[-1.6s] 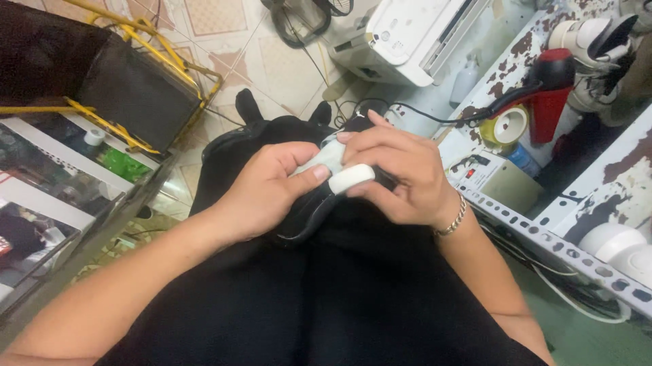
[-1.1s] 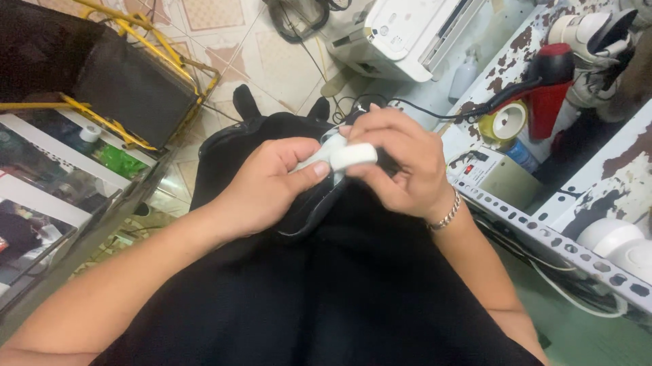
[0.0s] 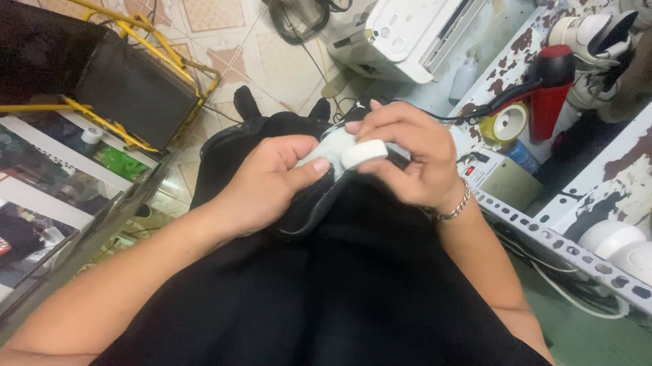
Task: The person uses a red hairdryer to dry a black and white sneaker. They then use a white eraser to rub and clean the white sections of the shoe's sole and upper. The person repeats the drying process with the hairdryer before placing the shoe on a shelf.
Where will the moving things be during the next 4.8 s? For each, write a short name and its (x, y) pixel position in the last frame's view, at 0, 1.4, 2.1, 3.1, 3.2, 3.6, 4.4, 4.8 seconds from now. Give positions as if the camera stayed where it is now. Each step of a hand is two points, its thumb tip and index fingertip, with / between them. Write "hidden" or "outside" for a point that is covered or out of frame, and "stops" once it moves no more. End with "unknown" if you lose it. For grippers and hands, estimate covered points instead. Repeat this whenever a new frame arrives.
black and white sneaker: (330, 163) (334, 164) (333, 163) (340, 150) (340, 149) (333, 139) (315, 42) (312, 38)
round white eraser: (364, 154) (366, 148) (366, 155) (399, 202) (383, 211) (421, 177) (358, 85) (336, 86)
left hand: (328, 164)/(337, 173) (331, 169)/(334, 177) (332, 170)/(335, 176) (332, 202)/(330, 171) (331, 202)/(334, 169) (329, 189)/(333, 168) (315, 86)/(316, 43) (317, 68)/(313, 35)
right hand: (356, 172)/(357, 151) (360, 162)/(363, 140) (362, 170)/(362, 150) (394, 206)/(398, 195) (372, 197)/(376, 198) (411, 191)/(403, 173) (359, 85)/(364, 56) (322, 89)/(312, 68)

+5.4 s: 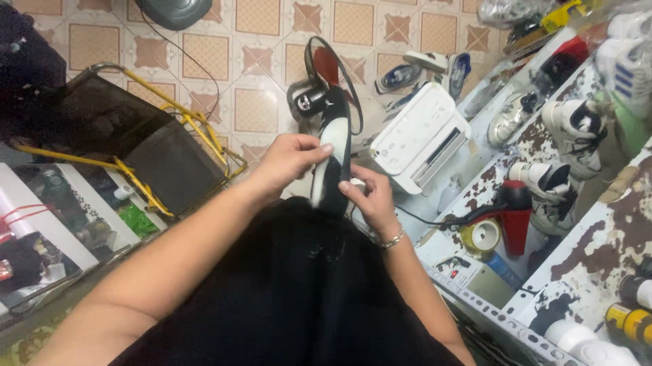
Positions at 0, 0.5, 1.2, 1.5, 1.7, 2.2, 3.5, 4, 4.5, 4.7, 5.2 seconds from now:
black and white sneaker: (334, 150) (322, 175) (310, 193) (310, 198) (309, 194) (308, 193) (305, 191) (307, 194) (309, 195) (311, 188) (337, 185)
round white eraser: (358, 185) (414, 196) (360, 216) (364, 212) (361, 211) (356, 213) (348, 220) (357, 217) (356, 217) (353, 218) (373, 211)
left hand: (330, 148)/(334, 156) (324, 199)/(330, 204) (327, 221)/(329, 226) (330, 224)/(333, 228) (327, 220)/(327, 225) (328, 216)/(332, 219) (327, 215)/(329, 220) (329, 218)/(329, 223) (329, 218)/(329, 223) (331, 214)/(330, 221) (329, 202)/(340, 196)
right hand: (346, 184)/(349, 166) (410, 199)/(424, 167) (354, 218)/(353, 208) (358, 213)/(355, 208) (355, 213)/(353, 209) (351, 214)/(349, 211) (345, 216)/(346, 211) (351, 215)/(352, 211) (351, 215)/(351, 211) (348, 216)/(350, 214) (368, 210)/(377, 189)

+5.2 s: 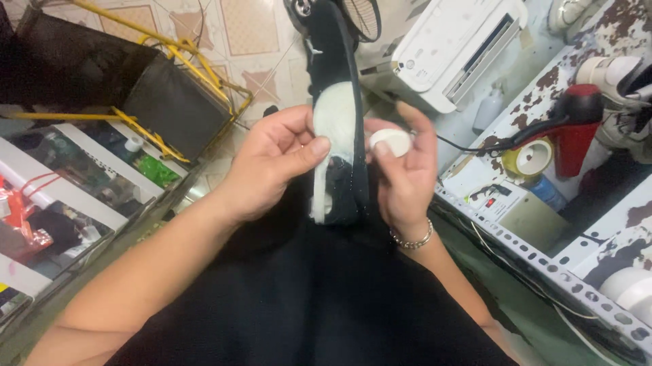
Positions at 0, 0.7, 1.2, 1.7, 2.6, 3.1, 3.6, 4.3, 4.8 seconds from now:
black and white sneaker: (334, 117) (315, 102) (305, 86) (354, 66) (433, 54) (426, 30) (439, 10) (432, 18) (432, 18)
round white eraser: (389, 143) (344, 158) (324, 144) (557, 142) outside stops
red and black hairdryer: (577, 122) (577, 122) (577, 122) (577, 122) (579, 136) (590, 110) (518, 142) (509, 159) (510, 156)
left hand: (326, 142)/(339, 132) (319, 130)/(332, 99) (290, 150)/(312, 88) (351, 82)/(361, 58) (439, 48)/(436, 53) (405, 67)/(398, 52) (405, 43)/(411, 28) (410, 39)/(403, 28) (406, 37)/(402, 21)
right hand: (382, 144)/(392, 113) (305, 179)/(347, 111) (274, 171)/(328, 98) (553, 139)/(588, 132) (528, 132)/(550, 148) (543, 123)/(556, 136) (481, 175)/(504, 170) (461, 187)/(475, 180) (462, 186)/(470, 178)

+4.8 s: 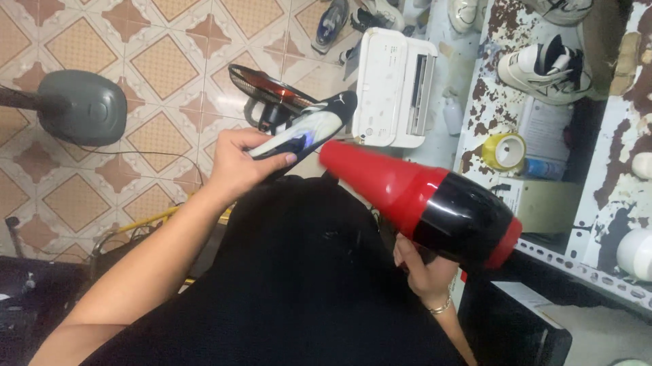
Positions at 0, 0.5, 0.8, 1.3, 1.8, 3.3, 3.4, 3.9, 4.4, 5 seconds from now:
red and black hairdryer: (423, 201) (427, 204) (432, 200) (435, 198) (438, 201) (460, 210) (460, 212) (451, 213) (455, 212) (459, 212)
right hand: (401, 240)/(403, 232) (405, 241)/(413, 224) (405, 240)/(410, 226) (407, 236)/(408, 231) (410, 242)/(409, 237) (420, 248)/(417, 244) (421, 249)/(418, 244) (414, 252)/(413, 246) (416, 252)/(415, 247) (420, 254)/(417, 246)

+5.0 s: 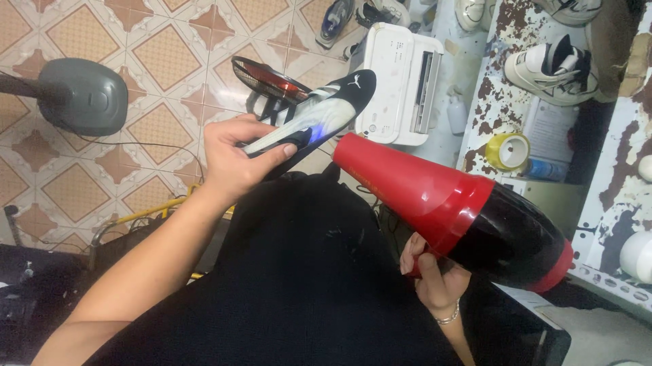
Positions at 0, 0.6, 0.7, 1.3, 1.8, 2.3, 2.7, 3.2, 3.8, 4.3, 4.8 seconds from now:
black and white sneaker: (312, 121) (312, 120) (312, 120) (311, 120) (312, 119) (312, 119) (312, 119) (311, 119) (295, 111) (298, 114) (294, 131)
red and black hairdryer: (463, 211) (461, 211) (461, 211) (462, 213) (463, 212) (465, 214) (466, 214) (467, 214) (475, 224) (461, 220) (449, 213)
left hand: (289, 149)/(282, 136) (288, 148)/(281, 137) (288, 149)/(281, 137) (287, 149)/(281, 137) (287, 149)/(281, 136) (284, 143)/(281, 134) (285, 142)/(281, 133) (284, 141)/(280, 132) (270, 126)/(271, 122) stops

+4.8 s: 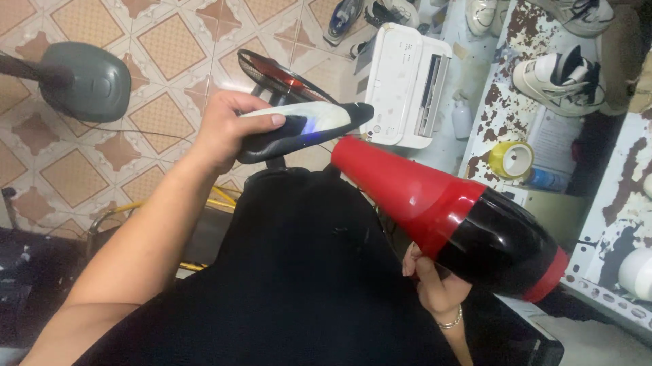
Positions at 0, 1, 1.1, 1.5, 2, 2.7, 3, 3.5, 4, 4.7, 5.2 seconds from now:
black and white sneaker: (303, 127) (291, 143) stops
red and black hairdryer: (454, 218) (439, 208) (443, 204) (439, 206) (441, 204) (445, 207) (447, 207) (445, 209) (451, 210) (448, 209) (453, 208)
left hand: (278, 120)/(278, 120) (271, 111)/(268, 131) (271, 112)/(271, 130) (271, 114)/(271, 132) (273, 116)/(273, 132) (272, 116)/(272, 132) (272, 116)/(270, 134) (272, 118)/(274, 134) (273, 119)/(274, 131) (273, 121)/(274, 134) (271, 118)/(263, 139)
right hand: (420, 256)/(416, 247) (413, 252)/(411, 237) (409, 250)/(412, 235) (414, 255)/(417, 236) (413, 248)/(417, 231) (415, 253)/(425, 231) (415, 252)/(424, 234) (414, 251)/(425, 228) stops

